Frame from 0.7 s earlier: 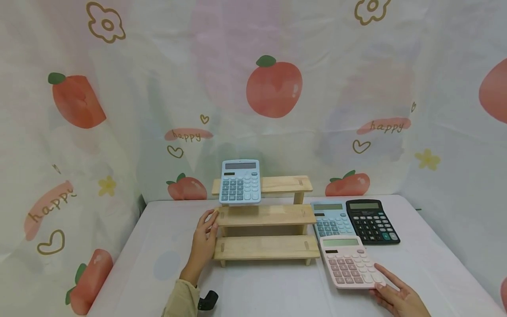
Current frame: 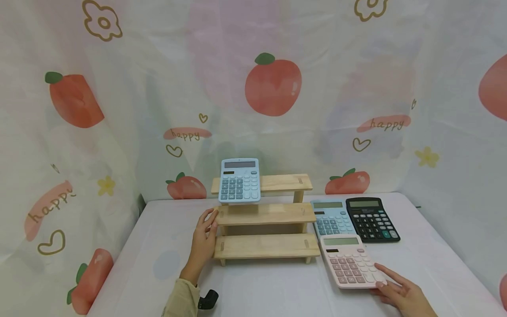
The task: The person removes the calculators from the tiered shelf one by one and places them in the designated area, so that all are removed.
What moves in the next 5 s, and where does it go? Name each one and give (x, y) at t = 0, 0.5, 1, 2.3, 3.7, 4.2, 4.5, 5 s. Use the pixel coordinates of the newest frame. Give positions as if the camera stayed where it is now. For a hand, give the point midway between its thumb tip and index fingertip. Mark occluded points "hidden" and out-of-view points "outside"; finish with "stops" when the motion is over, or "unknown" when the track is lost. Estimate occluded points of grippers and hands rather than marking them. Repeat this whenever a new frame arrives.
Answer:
right hand: (382, 271) (384, 274) (383, 274) (354, 245) (307, 220) (294, 209) (288, 203) (276, 193)

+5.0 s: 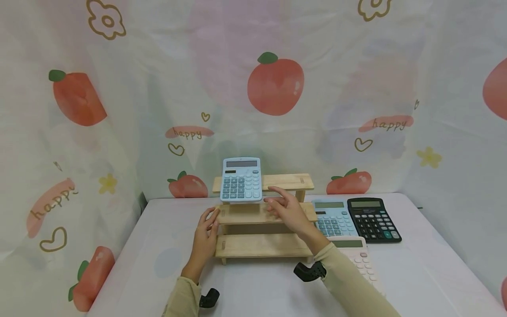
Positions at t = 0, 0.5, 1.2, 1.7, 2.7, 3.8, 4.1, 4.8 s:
light blue calculator: (242, 180) (242, 180) (241, 180) (243, 180) (251, 182) (266, 188) (272, 191) (287, 202)
right hand: (277, 193) (270, 188) (266, 184) (268, 185) (277, 187) (293, 195) (301, 198) (318, 209)

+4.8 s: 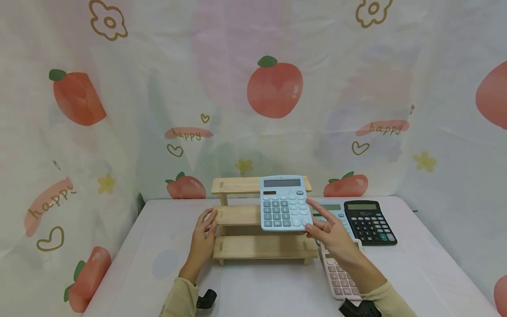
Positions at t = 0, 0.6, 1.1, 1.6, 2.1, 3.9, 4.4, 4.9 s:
light blue calculator: (285, 203) (303, 217) (319, 223) (336, 229) (352, 232) (396, 256) (396, 258) (395, 261)
right hand: (315, 211) (335, 224) (351, 233) (368, 238) (385, 240) (433, 264) unknown

